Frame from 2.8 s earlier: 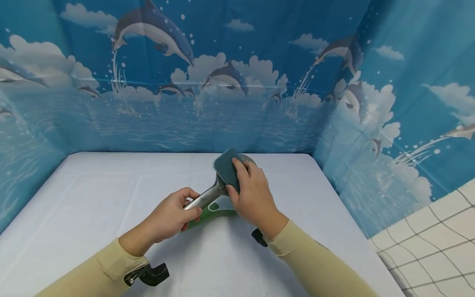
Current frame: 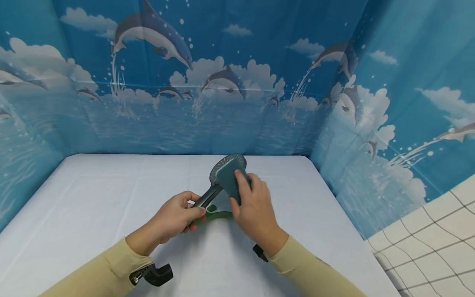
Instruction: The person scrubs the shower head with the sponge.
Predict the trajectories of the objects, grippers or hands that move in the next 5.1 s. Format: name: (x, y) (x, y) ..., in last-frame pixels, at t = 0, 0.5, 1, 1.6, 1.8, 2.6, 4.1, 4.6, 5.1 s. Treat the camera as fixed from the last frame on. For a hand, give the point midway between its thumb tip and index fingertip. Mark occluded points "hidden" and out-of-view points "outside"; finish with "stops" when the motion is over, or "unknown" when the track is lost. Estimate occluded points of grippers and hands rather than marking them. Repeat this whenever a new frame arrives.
teal sponge: hidden (237, 177) (236, 177) (212, 196) (222, 186) (210, 203) (234, 187) (238, 178) (241, 170)

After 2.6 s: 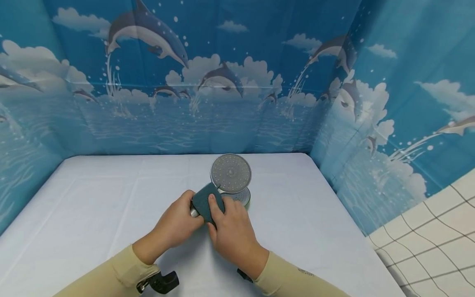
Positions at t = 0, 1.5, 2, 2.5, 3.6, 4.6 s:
silver-gray shower head: (220, 185) (212, 190) (210, 188) (218, 191) (202, 184) (164, 186)
teal sponge: (208, 202) (232, 185) (236, 177) (239, 169) (250, 169) (268, 175)
left hand: (210, 209) (205, 208) (208, 208) (214, 210) (196, 206) (163, 205)
right hand: (216, 209) (244, 187) unknown

